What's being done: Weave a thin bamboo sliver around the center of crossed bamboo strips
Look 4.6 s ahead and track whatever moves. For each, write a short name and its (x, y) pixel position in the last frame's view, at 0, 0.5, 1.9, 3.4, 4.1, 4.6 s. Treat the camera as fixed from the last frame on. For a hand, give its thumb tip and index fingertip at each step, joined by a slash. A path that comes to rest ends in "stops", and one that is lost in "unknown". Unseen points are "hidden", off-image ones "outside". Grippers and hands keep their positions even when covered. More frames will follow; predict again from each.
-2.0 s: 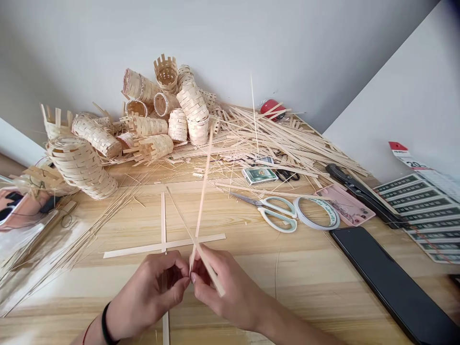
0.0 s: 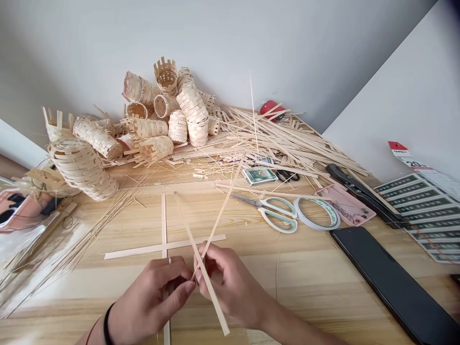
flat bamboo strip: (197, 255) (202, 246) (252, 194) (231, 192) (234, 198) (239, 200)
thin split bamboo sliver: (218, 219) (214, 238) (222, 247) (236, 250) (212, 239) (219, 251)
left hand: (194, 282)/(190, 299) (191, 285)/(175, 309) (176, 296)/(158, 316) (169, 257)/(157, 278) (182, 283)/(169, 305) (188, 275)/(168, 296)
right hand: (192, 282)/(200, 278) (196, 265)/(206, 268) (254, 195)/(260, 201) (244, 195)/(246, 203) (239, 200)/(240, 207) (248, 193)/(240, 201)

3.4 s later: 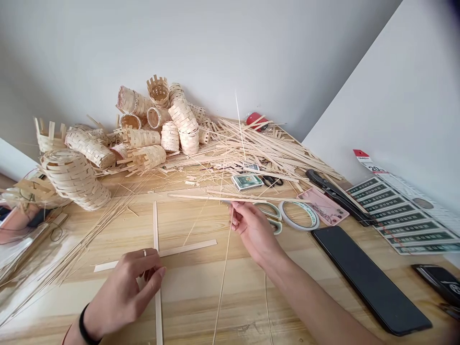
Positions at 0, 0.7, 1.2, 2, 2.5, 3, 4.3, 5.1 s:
flat bamboo strip: (219, 199) (223, 204) (227, 206) (260, 197) (194, 217) stops
thin split bamboo sliver: (226, 254) (203, 244) (210, 256) (180, 230) (185, 231) (207, 240) (193, 218) (187, 217)
left hand: (162, 265)/(150, 286) (175, 290)/(162, 314) (181, 281)/(161, 304) (155, 267)/(148, 296) (166, 265)/(166, 294) (180, 293)/(175, 313) (185, 289)/(180, 301) (185, 283)/(179, 297)
right hand: (232, 201)/(235, 209) (227, 207)/(229, 213) (236, 199)/(229, 207) (262, 194)/(247, 184) (207, 230)/(199, 229) (204, 237)/(200, 255) (183, 276)/(191, 286) (186, 290)/(187, 292)

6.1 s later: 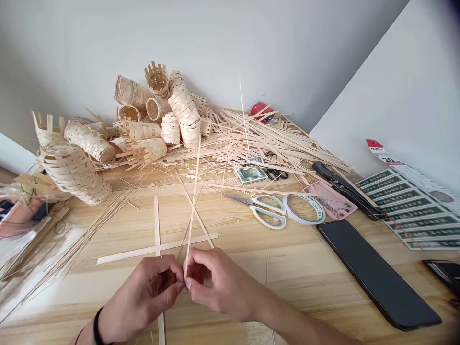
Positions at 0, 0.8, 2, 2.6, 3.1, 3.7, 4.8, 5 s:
thin split bamboo sliver: (193, 207) (210, 225) (207, 236) (205, 239) (205, 241) (199, 252) (188, 255) (187, 260)
left hand: (186, 279)/(181, 295) (181, 285)/(173, 296) (173, 287)/(161, 301) (181, 281)/(169, 299) (177, 282)/(164, 301) (184, 285)/(171, 304) (180, 278)/(172, 297) (184, 279)/(168, 301)
right hand: (189, 290)/(190, 287) (195, 268)/(199, 267) (207, 237)/(211, 238) (194, 272)/(198, 268) (209, 233)/(215, 234) (199, 247)/(204, 247) (183, 268)/(187, 277) (185, 258)/(192, 268)

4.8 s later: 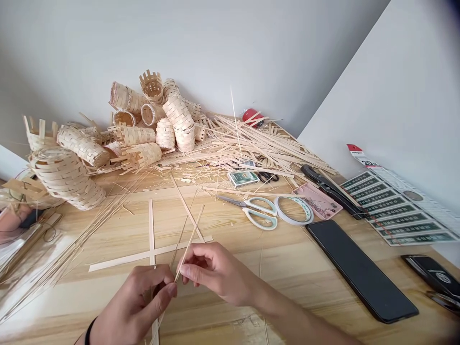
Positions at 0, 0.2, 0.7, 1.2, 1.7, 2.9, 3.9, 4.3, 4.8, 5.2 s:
thin split bamboo sliver: (183, 259) (182, 263) (181, 266) (185, 266) (171, 264) (150, 246) (152, 246) (153, 248) (151, 239) (153, 243)
left hand: (175, 282)/(167, 302) (179, 283)/(163, 306) (180, 279)/(163, 302) (181, 286)/(171, 304) (170, 270)/(164, 289) (151, 250)/(151, 266) (155, 253)/(154, 268) (154, 255)/(152, 271) (158, 265)/(156, 282) (162, 274)/(164, 284)
right hand: (178, 271)/(182, 280) (180, 261)/(187, 272) (182, 254)/(189, 266) (185, 248)/(191, 262) (178, 270)/(181, 277) (178, 312)/(173, 322) (184, 322)/(178, 321) (183, 324)/(183, 319) (183, 324)/(183, 319) (185, 321)/(184, 313)

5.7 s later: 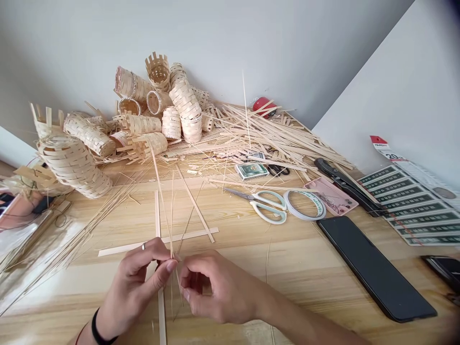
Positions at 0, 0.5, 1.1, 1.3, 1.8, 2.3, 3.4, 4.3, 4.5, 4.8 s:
thin split bamboo sliver: (170, 238) (169, 237) (166, 237) (167, 238) (168, 239) (175, 238) (175, 239) (182, 234) stops
left hand: (172, 262)/(173, 273) (172, 263)/(170, 275) (171, 260)/(169, 272) (172, 261)/(170, 273) (173, 261)/(169, 275) (177, 262)/(173, 276) (177, 263)/(173, 275) (181, 266)/(176, 282) stops
right hand: (189, 303)/(190, 297) (187, 297)/(189, 293) (190, 293)/(189, 289) (189, 296)/(190, 291) (188, 294)/(190, 290) (186, 293)/(190, 289) stops

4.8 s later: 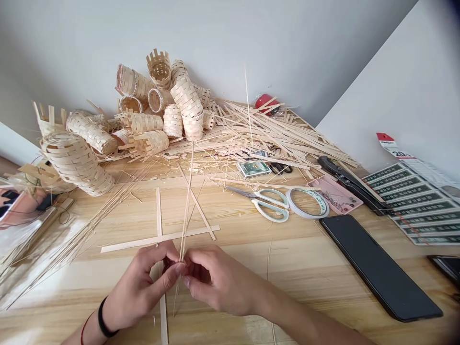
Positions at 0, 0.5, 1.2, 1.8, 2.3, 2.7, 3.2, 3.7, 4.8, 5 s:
thin split bamboo sliver: (184, 230) (180, 234) (150, 227) (181, 232) (184, 241) (184, 243) (188, 236) (189, 235) (206, 234) (211, 231)
left hand: (183, 265)/(178, 276) (181, 261)/(179, 275) (154, 238)/(154, 253) (179, 255)/(177, 271) (184, 257)/(180, 272) (184, 257)/(181, 274) (186, 257)/(181, 275) (189, 262)/(182, 275) (190, 261)/(188, 274) (193, 266)/(189, 273)
right hand: (188, 286)/(192, 284) (182, 285)/(189, 287) (188, 286)/(189, 288) (187, 264)/(191, 267) (186, 265)/(191, 264) (187, 264)/(193, 264) (189, 259)/(195, 260) (189, 267)/(194, 267) (191, 263)/(193, 265) (193, 269)/(194, 269)

